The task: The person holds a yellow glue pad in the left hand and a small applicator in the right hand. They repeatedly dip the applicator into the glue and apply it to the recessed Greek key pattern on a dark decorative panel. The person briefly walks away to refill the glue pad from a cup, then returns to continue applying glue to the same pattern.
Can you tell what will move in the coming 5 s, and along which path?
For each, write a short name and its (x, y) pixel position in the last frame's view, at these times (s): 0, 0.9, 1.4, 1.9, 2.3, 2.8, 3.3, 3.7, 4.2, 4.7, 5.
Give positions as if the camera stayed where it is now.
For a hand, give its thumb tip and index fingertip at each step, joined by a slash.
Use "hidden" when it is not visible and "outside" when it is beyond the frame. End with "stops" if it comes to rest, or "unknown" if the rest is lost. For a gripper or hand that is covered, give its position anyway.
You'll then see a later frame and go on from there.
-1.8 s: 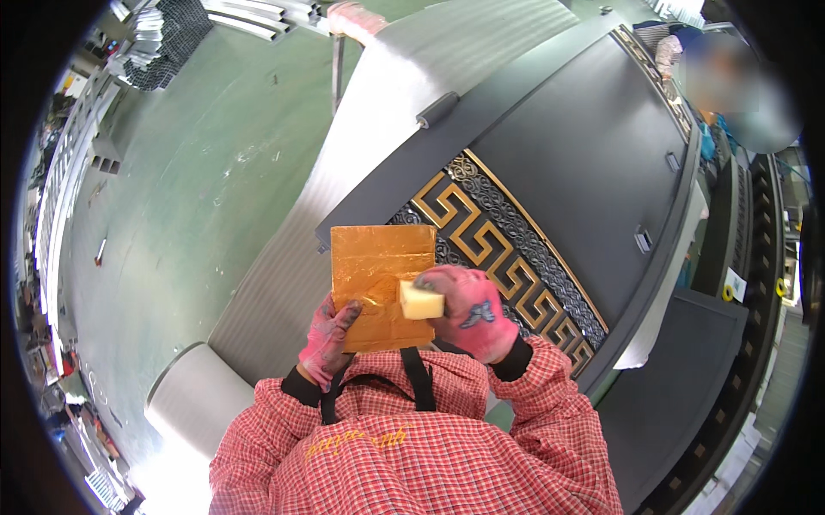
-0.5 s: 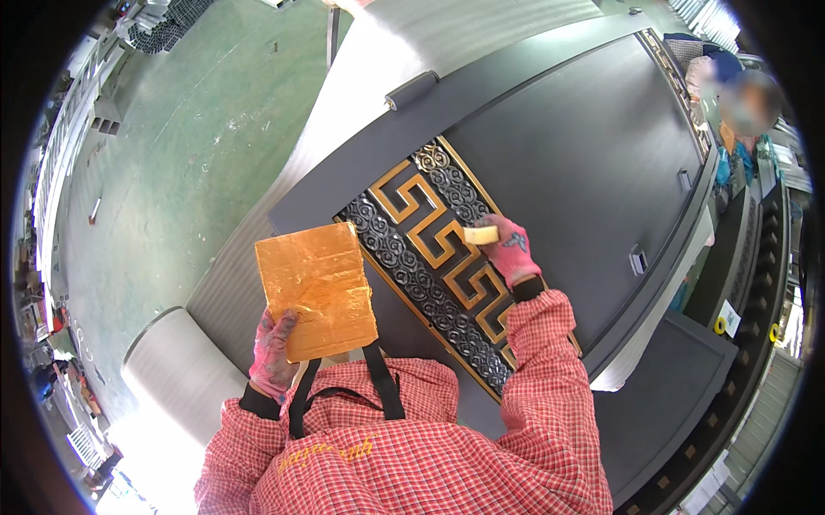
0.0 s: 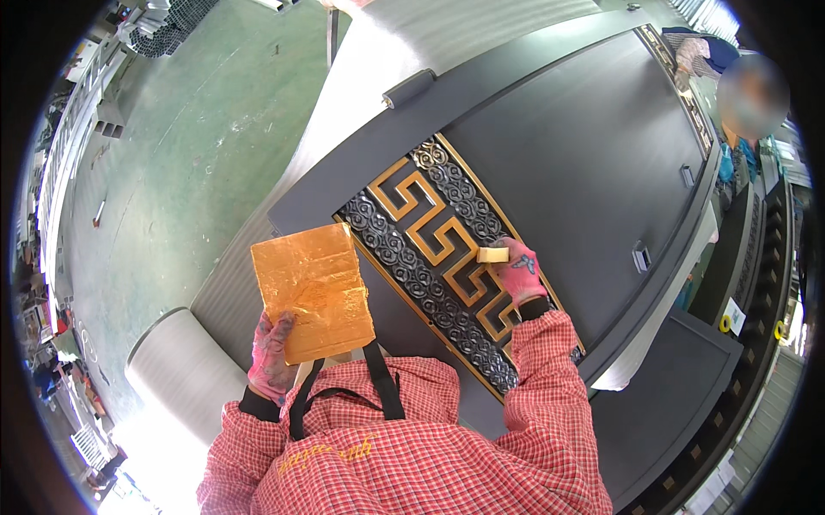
square gold-coated cardboard pad: (313, 292) (310, 298) (308, 303) (319, 312) (351, 321) (326, 329) (320, 339) (334, 339) (347, 341) stops
small yellow sponge applicator: (492, 255) (482, 257) (458, 276) (466, 287) (398, 344) (429, 348) (464, 274) (465, 271) (480, 294) (478, 303) (485, 295)
left hand: (287, 316)/(287, 294) (283, 324)/(284, 300) (282, 327)/(284, 302) (294, 336)/(296, 313) (322, 338)/(327, 317) (299, 348)/(303, 326) (298, 364)/(297, 341) (312, 364)/(310, 341) (323, 364)/(323, 344) stops
right hand: (492, 258)/(494, 246) (473, 267)/(484, 259) (454, 286)/(466, 275) (454, 296)/(465, 280) (396, 354)/(397, 330) (421, 352)/(434, 334) (467, 278)/(468, 265) (468, 276)/(468, 263) (481, 296)/(481, 284) (484, 304)/(483, 291) (490, 299)/(489, 285)

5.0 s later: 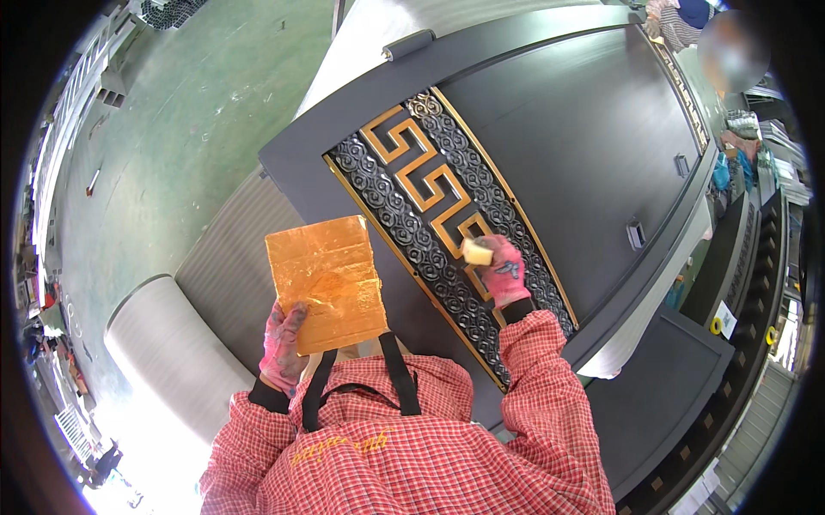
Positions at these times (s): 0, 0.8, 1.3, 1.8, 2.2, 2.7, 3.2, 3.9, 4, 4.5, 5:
square gold-coated cardboard pad: (327, 285) (371, 283) (369, 286) (362, 285) (363, 284) (362, 283) (365, 281) (374, 282) (366, 281) (356, 280) (354, 281)
small yellow sponge applicator: (476, 252) (429, 287) (461, 271) (480, 236) (484, 237) (478, 232) (501, 212) (418, 297) (452, 266) (491, 219) (501, 214)
left hand: (301, 305)/(304, 287) (343, 301)/(345, 281) (343, 303)/(344, 283) (335, 299)/(337, 282) (336, 299)/(339, 282) (333, 299)/(337, 282) (337, 298)/(340, 280) (348, 296)/(349, 279) (341, 296)/(344, 278) (330, 298)/(332, 279) (330, 298)/(332, 279)
right hand: (481, 258)/(480, 241) (428, 295)/(429, 272) (459, 274)/(462, 256) (483, 240)/(481, 228) (485, 242)/(486, 227) (484, 233)/(484, 218) (495, 218)/(502, 206) (427, 299)/(425, 273) (453, 271)/(456, 251) (493, 222)/(494, 210) (499, 218)/(503, 207)

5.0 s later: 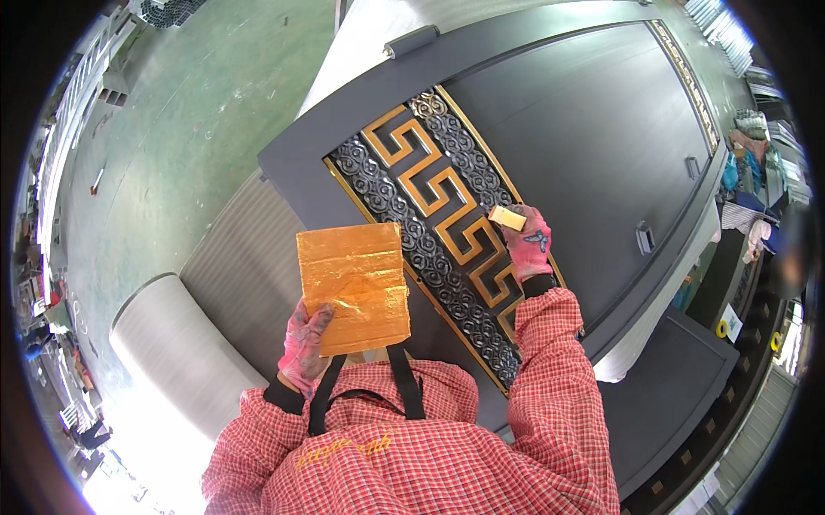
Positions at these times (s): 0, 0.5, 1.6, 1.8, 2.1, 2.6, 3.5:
square gold-coated cardboard pad: (353, 288) (356, 289) (370, 299) (383, 301) (381, 313) (355, 325) (373, 330)
small yellow sponge applicator: (507, 218) (512, 245) (515, 260) (451, 309) (421, 334) (476, 298) (493, 264)
left hand: (328, 307)/(331, 287) (329, 307)/(331, 286) (344, 315)/(347, 295) (354, 320)/(356, 298) (353, 328)/(356, 305) (328, 343)/(330, 319) (349, 351)/(346, 330)
right hand: (505, 222)/(509, 210) (516, 248)/(513, 233) (506, 270)/(518, 255) (448, 316)/(450, 292) (424, 344)/(423, 321) (469, 307)/(479, 291) (496, 270)/(497, 255)

